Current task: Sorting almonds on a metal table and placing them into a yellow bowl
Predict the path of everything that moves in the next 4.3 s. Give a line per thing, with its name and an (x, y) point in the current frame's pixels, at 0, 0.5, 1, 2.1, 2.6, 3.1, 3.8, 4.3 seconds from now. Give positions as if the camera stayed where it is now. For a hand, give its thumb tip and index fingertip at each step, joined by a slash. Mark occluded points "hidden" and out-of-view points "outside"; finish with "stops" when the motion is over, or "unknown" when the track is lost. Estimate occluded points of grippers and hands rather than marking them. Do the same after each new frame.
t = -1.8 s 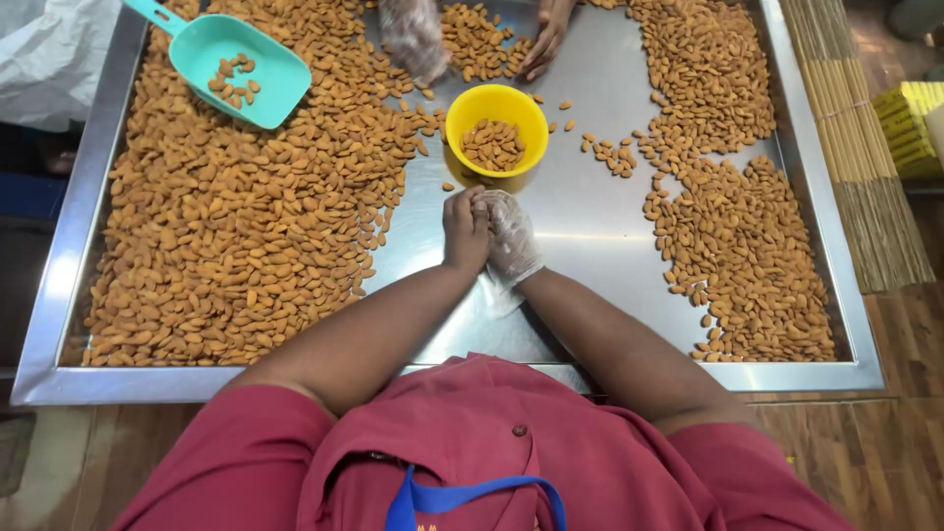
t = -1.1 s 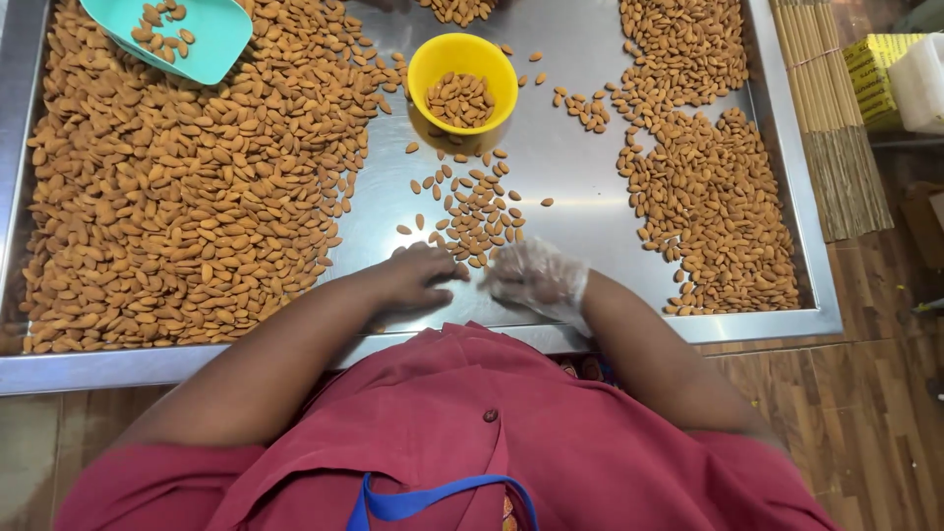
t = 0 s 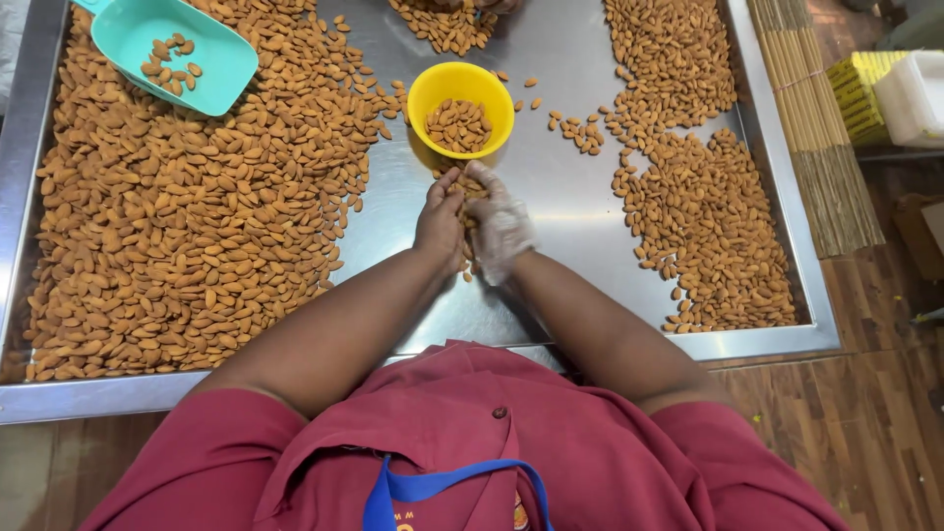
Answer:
handful of almonds: (466, 204) (462, 210) (462, 210) (462, 210) (462, 210) (466, 224) (469, 220) (478, 203)
left hand: (459, 191)/(453, 166) (433, 278)/(439, 273) (411, 247)/(388, 201) (424, 249)/(429, 239) (433, 252)/(446, 238) (446, 195)/(435, 166) (465, 234)/(457, 186) (451, 181)/(459, 164)
right hand: (464, 202)/(457, 151) (492, 288)/(497, 297) (524, 242)/(533, 196) (534, 250)/(520, 241) (514, 229)/(514, 217) (459, 194)/(468, 162) (449, 256)/(460, 191) (475, 149)/(465, 148)

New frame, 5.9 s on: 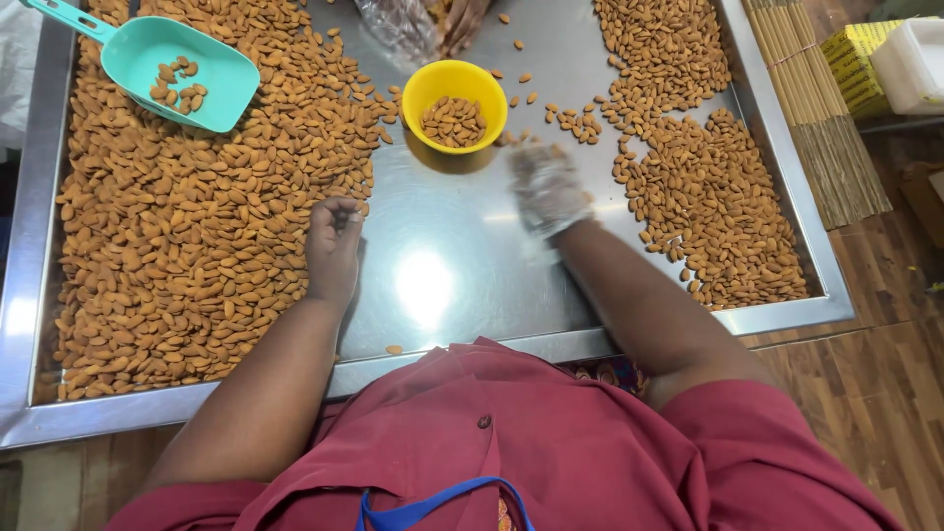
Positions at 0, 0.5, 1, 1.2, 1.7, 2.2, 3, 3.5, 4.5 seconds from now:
handful of almonds: hidden hidden (341, 204) (351, 189) (451, 222) (480, 230) stops
left hand: (355, 213)/(353, 204) (348, 204)/(349, 200) (350, 211)/(331, 197) (358, 206)/(329, 173) (447, 227)/(438, 192) (415, 203)/(409, 174) (413, 225)/(416, 191) (429, 220)/(434, 208) (435, 235)/(440, 225)
right hand: (519, 184)/(508, 168) (383, 354)/(364, 331) (345, 239)/(339, 182) (354, 220)/(347, 152) (436, 235)/(431, 200) (559, 163)/(552, 160) (526, 182)/(527, 182) (512, 189)/(507, 193) (503, 181)/(497, 180)

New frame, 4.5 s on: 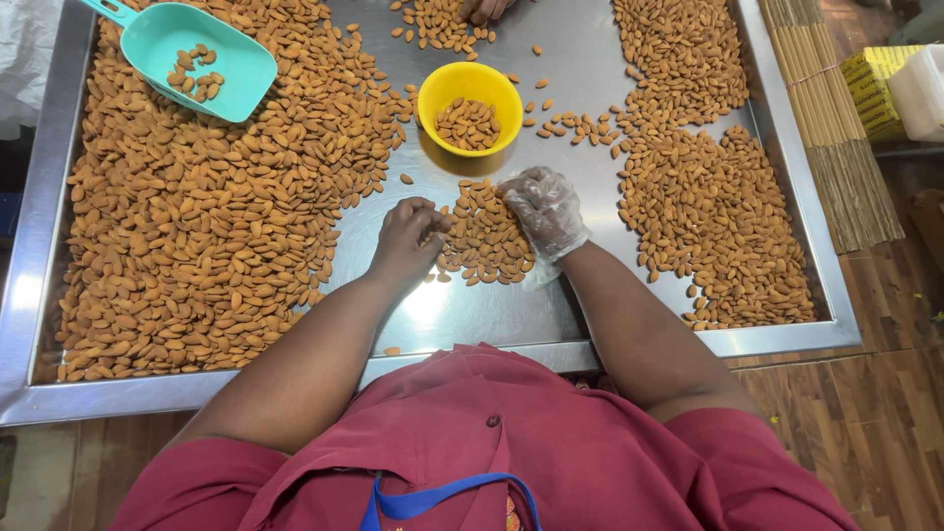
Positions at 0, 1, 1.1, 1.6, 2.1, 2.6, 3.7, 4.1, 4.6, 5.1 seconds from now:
handful of almonds: (484, 235) (484, 235) (484, 235) (484, 235) (484, 235) (484, 235) (469, 200) (482, 234) (481, 216) (481, 216)
left hand: (439, 239)/(444, 229) (434, 235)/(442, 227) (435, 234)/(442, 226) (434, 233)/(441, 226) (434, 233)/(441, 226) (433, 221)/(439, 211) (466, 188)/(463, 174) (454, 177)/(468, 148) (459, 300)/(477, 275) (422, 266)/(394, 202)
right hand: (510, 190)/(505, 188) (505, 180)/(504, 190) (522, 164)/(519, 169) (541, 165)/(526, 164) (538, 158)/(535, 148) (529, 185)/(522, 168) (466, 218)/(461, 174) (535, 187)/(523, 146) (514, 304)/(500, 278) (546, 271)/(566, 203)

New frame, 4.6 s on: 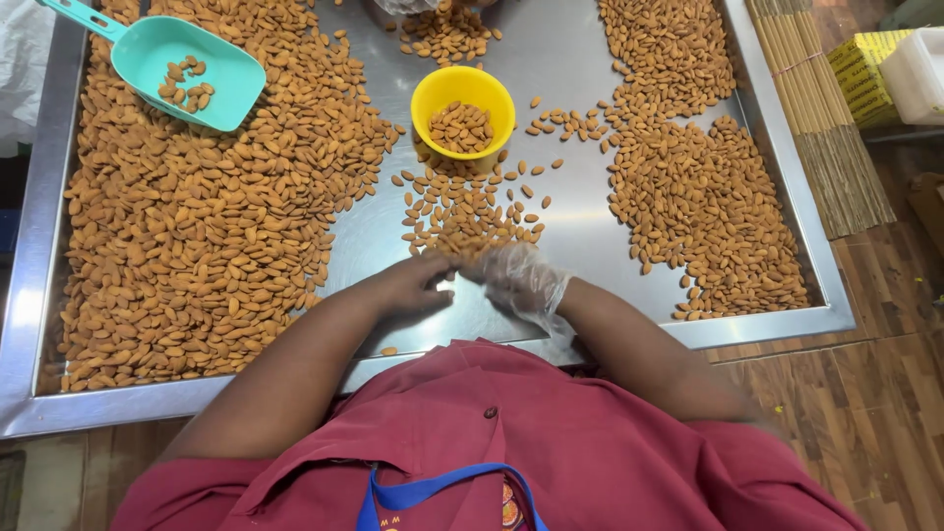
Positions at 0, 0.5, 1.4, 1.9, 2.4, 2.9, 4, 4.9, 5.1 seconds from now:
left hand: (449, 295)/(466, 270) (411, 263)/(382, 201) (449, 240)/(457, 190) (416, 183)/(427, 171) (397, 172)/(408, 158) (401, 181)/(406, 185) (394, 191)/(398, 183) (430, 119)/(422, 103) (428, 131)/(428, 123)
right hand: (501, 296)/(486, 271) (534, 263)/(552, 196) (501, 196)/(484, 197) (506, 193)/(502, 187) (509, 185)/(505, 179) (515, 181)/(511, 173) stops

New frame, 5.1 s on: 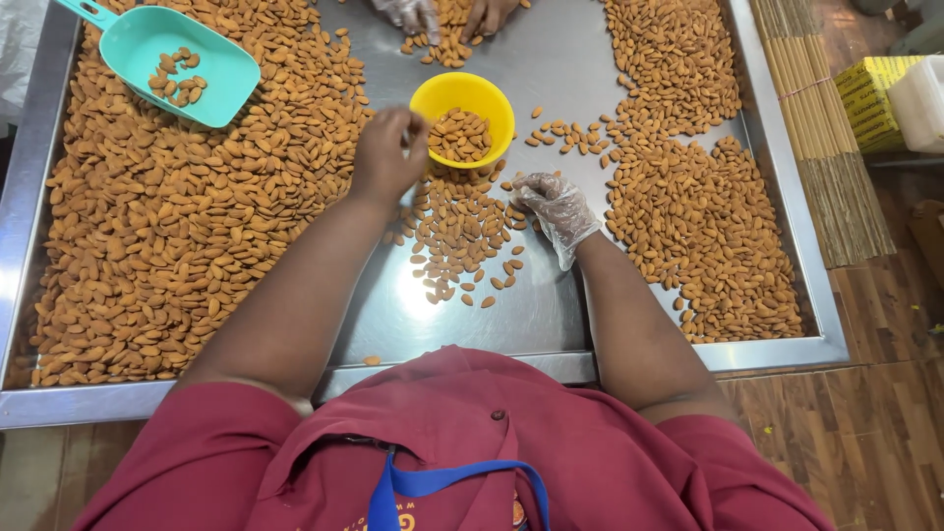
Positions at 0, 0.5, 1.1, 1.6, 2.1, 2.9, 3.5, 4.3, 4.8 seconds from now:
left hand: (425, 138)/(426, 130) (407, 192)/(425, 184) (400, 190)/(411, 185) (406, 168)/(425, 163) (407, 167)/(431, 159) (410, 203)/(410, 178) (429, 291)/(429, 206) (415, 277)/(426, 269) (408, 274)/(399, 226)
right hand: (519, 191)/(512, 187) (517, 190)/(511, 182) (520, 188)/(515, 181) (517, 187)/(512, 180) (519, 187)/(513, 180) (479, 192)/(487, 166) (486, 285)/(490, 213) (514, 286)/(494, 275) (513, 244)/(522, 209)

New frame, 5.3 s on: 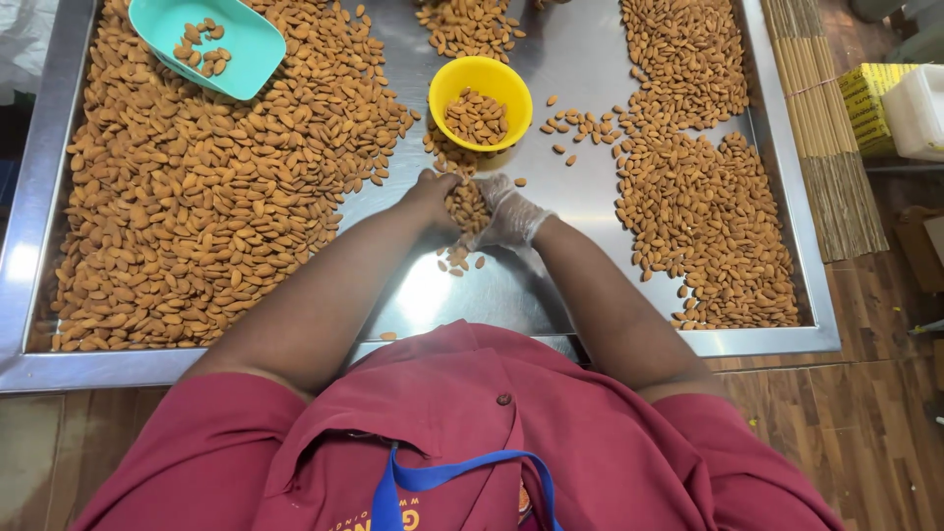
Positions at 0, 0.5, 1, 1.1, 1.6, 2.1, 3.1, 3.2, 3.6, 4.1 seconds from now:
left hand: (461, 241)/(465, 185) (463, 204)/(481, 148) (425, 239)/(434, 229) (429, 238)/(436, 226) (457, 261)/(425, 197) (438, 243)/(432, 192) (451, 219)/(454, 212) (456, 201)/(456, 193) (462, 124)/(464, 111) (455, 166)/(445, 143)
right hand: (473, 236)/(472, 178) (529, 197)/(529, 138) (484, 306)/(475, 305) (481, 268)/(481, 261) (499, 265)/(511, 188) (478, 227)/(487, 186) (489, 203)/(489, 194) (487, 200)/(489, 193) (528, 183)/(526, 179) (469, 189)/(477, 146)

